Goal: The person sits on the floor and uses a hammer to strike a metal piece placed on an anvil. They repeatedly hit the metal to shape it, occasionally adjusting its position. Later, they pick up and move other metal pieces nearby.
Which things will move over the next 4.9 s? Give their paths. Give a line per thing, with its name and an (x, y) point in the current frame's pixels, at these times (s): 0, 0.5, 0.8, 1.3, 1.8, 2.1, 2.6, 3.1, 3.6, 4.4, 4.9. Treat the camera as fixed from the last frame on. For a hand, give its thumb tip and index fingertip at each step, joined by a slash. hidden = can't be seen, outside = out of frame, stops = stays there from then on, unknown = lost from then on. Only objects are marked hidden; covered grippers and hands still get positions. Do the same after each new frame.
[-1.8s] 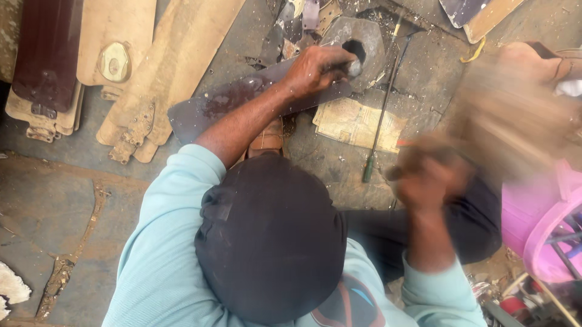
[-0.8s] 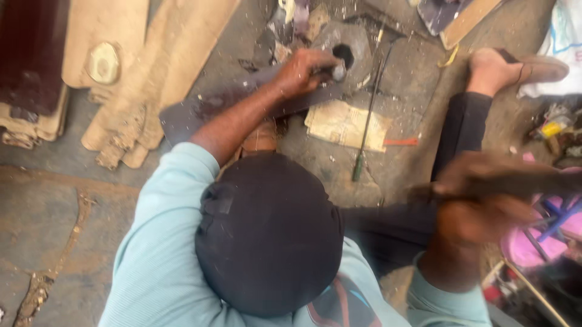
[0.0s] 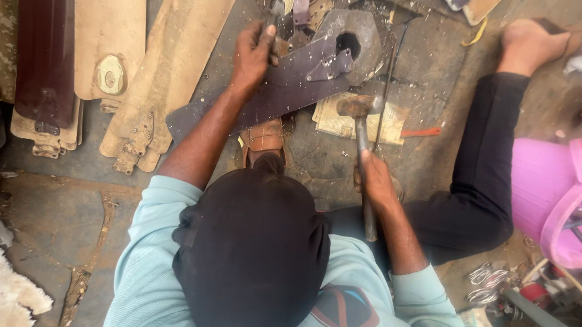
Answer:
hammer: (362, 144) (351, 151) (351, 150) (351, 148) (352, 146) (351, 145) (351, 145) (351, 145) (398, 130) (533, 204) (365, 146)
steel chisel: (271, 20) (297, 29) (288, 11) (315, 32) (330, 19) (379, 25) (370, 25) (363, 23) (367, 59) (293, 84) (194, 154)
speckled dark purple fan blade: (266, 94) (267, 89) (270, 59) (279, 82) (280, 81) (271, 84) stops
small purple metal blade bracket: (329, 65) (332, 64) (336, 58) (341, 49) (347, 44) stops
left hand: (273, 28)/(278, 27) (282, 69)/(268, 51) (264, 29)/(252, 16) (291, 52)/(277, 39) (293, 39)/(286, 18) (328, 37)/(324, 19) (325, 33)/(319, 18) (329, 36)/(325, 19) (332, 59)/(346, 47) (316, 58)/(327, 48) (279, 124)/(287, 115)
right hand: (367, 152)/(356, 167) (352, 156)/(349, 173) (353, 153)/(349, 170) (352, 152)/(350, 169) (354, 150)/(351, 167) (352, 149)/(349, 166) (352, 149)/(349, 166) (351, 149)/(349, 166) (397, 149)/(384, 160) (444, 196)/(450, 192) (363, 164)/(365, 157)

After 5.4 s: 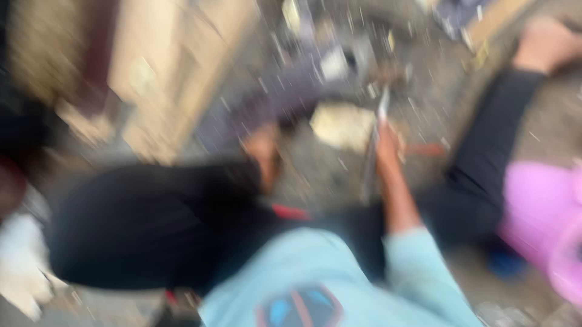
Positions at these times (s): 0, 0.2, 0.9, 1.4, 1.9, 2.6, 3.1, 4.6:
left hand: (252, 230)/(250, 213) (270, 244)/(261, 220) (580, 309)/outside (506, 276)/(549, 242) (512, 277)/(557, 266) (507, 279)/(552, 282) (537, 235)/outside (273, 50)/(291, 11)
right hand: (387, 126)/(377, 140) (389, 123)/(392, 131) outside outside (554, 258)/(569, 196) (472, 283)/(481, 257) outside (537, 200)/(527, 177)

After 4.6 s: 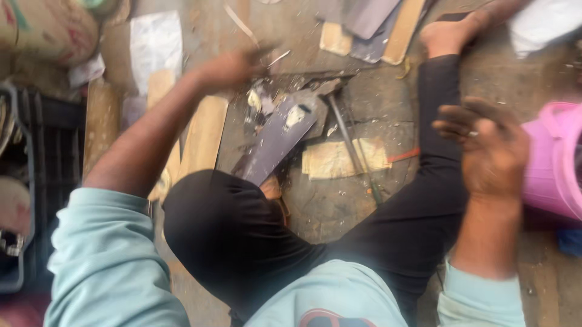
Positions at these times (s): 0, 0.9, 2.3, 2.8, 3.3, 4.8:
small purple metal blade bracket: hidden hidden (125, 119) (125, 119) (125, 119) (148, 118)
left hand: (244, 77)/(252, 47) (201, 70)/(225, 33) (249, 47)/(275, 62) outside/(233, 22) outside (167, 131)/(149, 125)
right hand: (483, 121)/(471, 104) (371, 134)/(379, 122) (352, 135)/(359, 123) (353, 132)/(361, 121) (352, 133)/(360, 122) (382, 145)/(391, 133)

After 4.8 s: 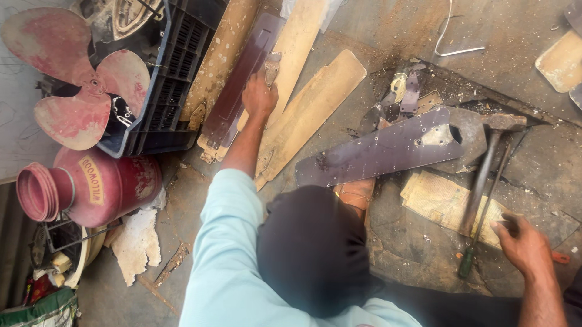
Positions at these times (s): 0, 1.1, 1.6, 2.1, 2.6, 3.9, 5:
speckled dark purple fan blade: (380, 150) (380, 150) (380, 150) (404, 151) (424, 149) (517, 166) hidden
left hand: (276, 86)/(263, 70) (381, 87)/(374, 70) (361, 162)/(359, 140) (365, 161)/(360, 147) (371, 156)/(365, 149) (399, 94)/(417, 83) (272, 131)/(266, 111)
right hand: (493, 225)/(509, 216) (499, 231)/(512, 224) (498, 228)/(510, 223) (417, 215)/(419, 207) (409, 179)/(403, 177) (495, 181)/(489, 177) (463, 216)/(479, 213)

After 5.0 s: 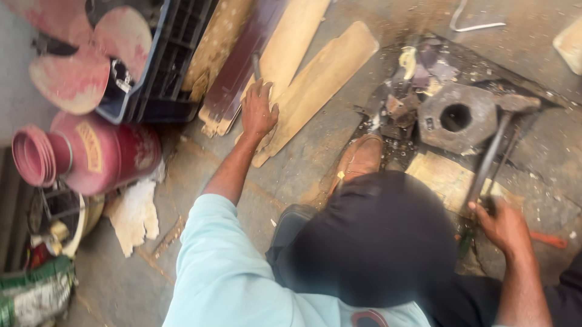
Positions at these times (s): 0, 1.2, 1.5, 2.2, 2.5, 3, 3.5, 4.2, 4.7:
steel chisel: (257, 71) (258, 63) (282, 63) (377, 132) hidden hidden hidden hidden hidden
left hand: (275, 106)/(269, 83) (268, 69)/(251, 69) (288, 71)/(278, 76) (359, 125)/(359, 123) (381, 127)/(383, 108) (396, 111)/(402, 94) (394, 107)/(418, 83) (406, 108)/(417, 85) (411, 123)/(413, 103)
right hand: (472, 205)/(488, 202) (478, 209)/(494, 210) (480, 211)/(496, 210) (484, 214)/(496, 212) (484, 210)/(497, 209) (484, 212)/(498, 209) (486, 212)/(497, 209) (487, 212)/(500, 211) (488, 215)/(505, 214)

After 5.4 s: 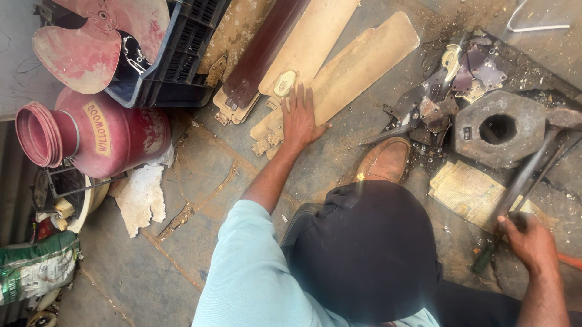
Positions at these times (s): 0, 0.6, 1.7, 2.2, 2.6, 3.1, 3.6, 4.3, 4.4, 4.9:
beige fan blade with gold emblem: (314, 38) (314, 38) (314, 38) (314, 38) (319, 43) (312, 42) (393, 58) (370, 70) (375, 72) (390, 77)
left hand: (329, 127)/(306, 88) (327, 126)/(305, 92) (305, 45)/(295, 30) (294, 78)/(277, 60) (295, 73)/(277, 56) (288, 43)/(282, 45) (345, 66)/(340, 66) (360, 70)/(341, 67) (368, 72)/(346, 70) (376, 81)/(364, 81)
right hand: (501, 219)/(518, 218) (498, 220)/(514, 219) (500, 225)/(516, 222) (501, 225)/(512, 223) (502, 223)/(517, 220) (504, 224)/(516, 223) (506, 227)/(519, 225) (517, 226)/(528, 228) stops

